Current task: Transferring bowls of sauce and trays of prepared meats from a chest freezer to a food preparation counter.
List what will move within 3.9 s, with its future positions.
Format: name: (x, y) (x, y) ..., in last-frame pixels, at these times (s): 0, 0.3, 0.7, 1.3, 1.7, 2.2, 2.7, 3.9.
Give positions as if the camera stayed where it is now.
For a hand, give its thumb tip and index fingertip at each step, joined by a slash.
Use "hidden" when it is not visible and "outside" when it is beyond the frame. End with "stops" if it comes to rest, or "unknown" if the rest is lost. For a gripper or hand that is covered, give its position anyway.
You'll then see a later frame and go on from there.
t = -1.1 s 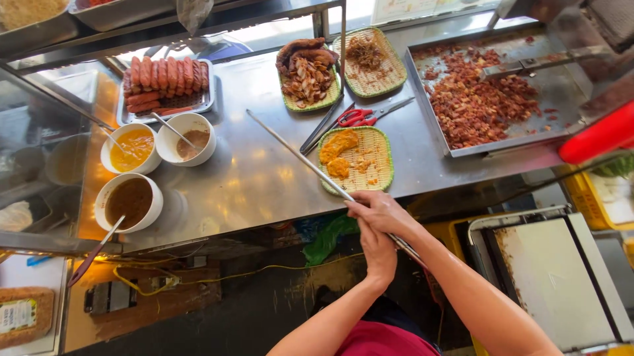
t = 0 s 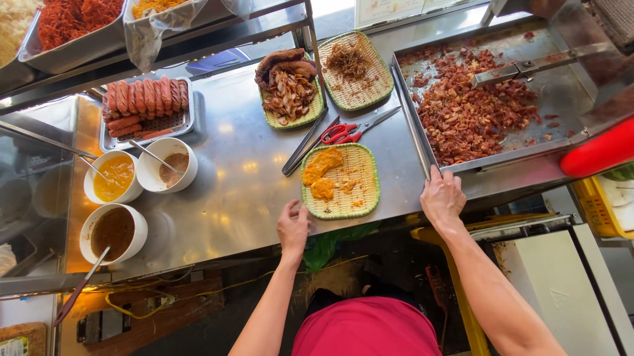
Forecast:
long metal rod: (427, 170) (422, 188) (417, 173) (417, 173) (417, 173) (417, 173) hidden hidden
left hand: (306, 204)/(303, 199) (305, 206)/(299, 199) (308, 205)/(302, 199) (303, 206)/(294, 197) (304, 207)/(295, 197) (307, 206)/(298, 196) (183, 306)/(180, 300) outside
right hand: (426, 182)/(430, 172) (417, 186)/(418, 173) (390, 130)/(398, 116) (376, 96)/(377, 88) (382, 100)/(383, 94) (378, 92)/(384, 96) (273, 136)/(279, 140) outside

